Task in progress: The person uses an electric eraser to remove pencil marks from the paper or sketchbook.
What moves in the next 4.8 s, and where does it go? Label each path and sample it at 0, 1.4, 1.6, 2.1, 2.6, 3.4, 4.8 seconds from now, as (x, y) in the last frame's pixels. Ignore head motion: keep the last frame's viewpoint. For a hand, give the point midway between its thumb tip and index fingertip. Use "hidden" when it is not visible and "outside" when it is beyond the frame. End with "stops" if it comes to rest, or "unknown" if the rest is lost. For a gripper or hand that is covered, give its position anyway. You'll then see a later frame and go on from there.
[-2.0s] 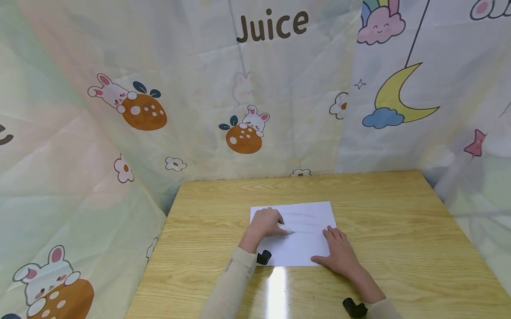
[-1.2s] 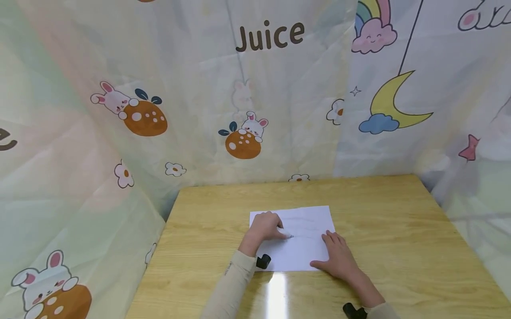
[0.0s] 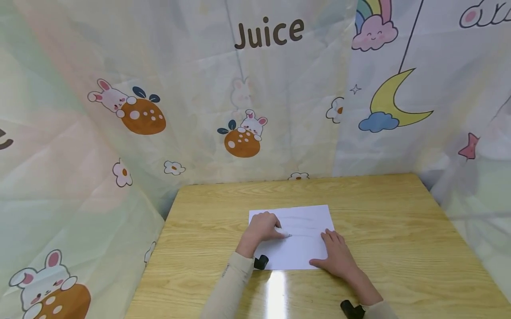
white electric eraser: (282, 231) (288, 231) (286, 231) (288, 231) (290, 231) (287, 230) (294, 231)
left hand: (286, 236) (290, 235) (289, 235) (291, 235) (292, 235) (292, 235) (296, 235)

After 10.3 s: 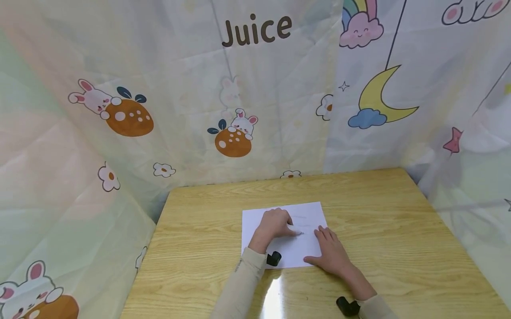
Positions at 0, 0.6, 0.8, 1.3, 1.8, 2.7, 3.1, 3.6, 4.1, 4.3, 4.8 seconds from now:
white electric eraser: (294, 229) (296, 230) (298, 230) (297, 228) (288, 221) (268, 220) (253, 221) (235, 221) (220, 221) (217, 221) (213, 219)
left hand: (298, 233) (300, 234) (300, 234) (300, 232) (291, 224) (270, 222) (257, 224) (239, 222) (222, 222) (220, 223) (217, 221)

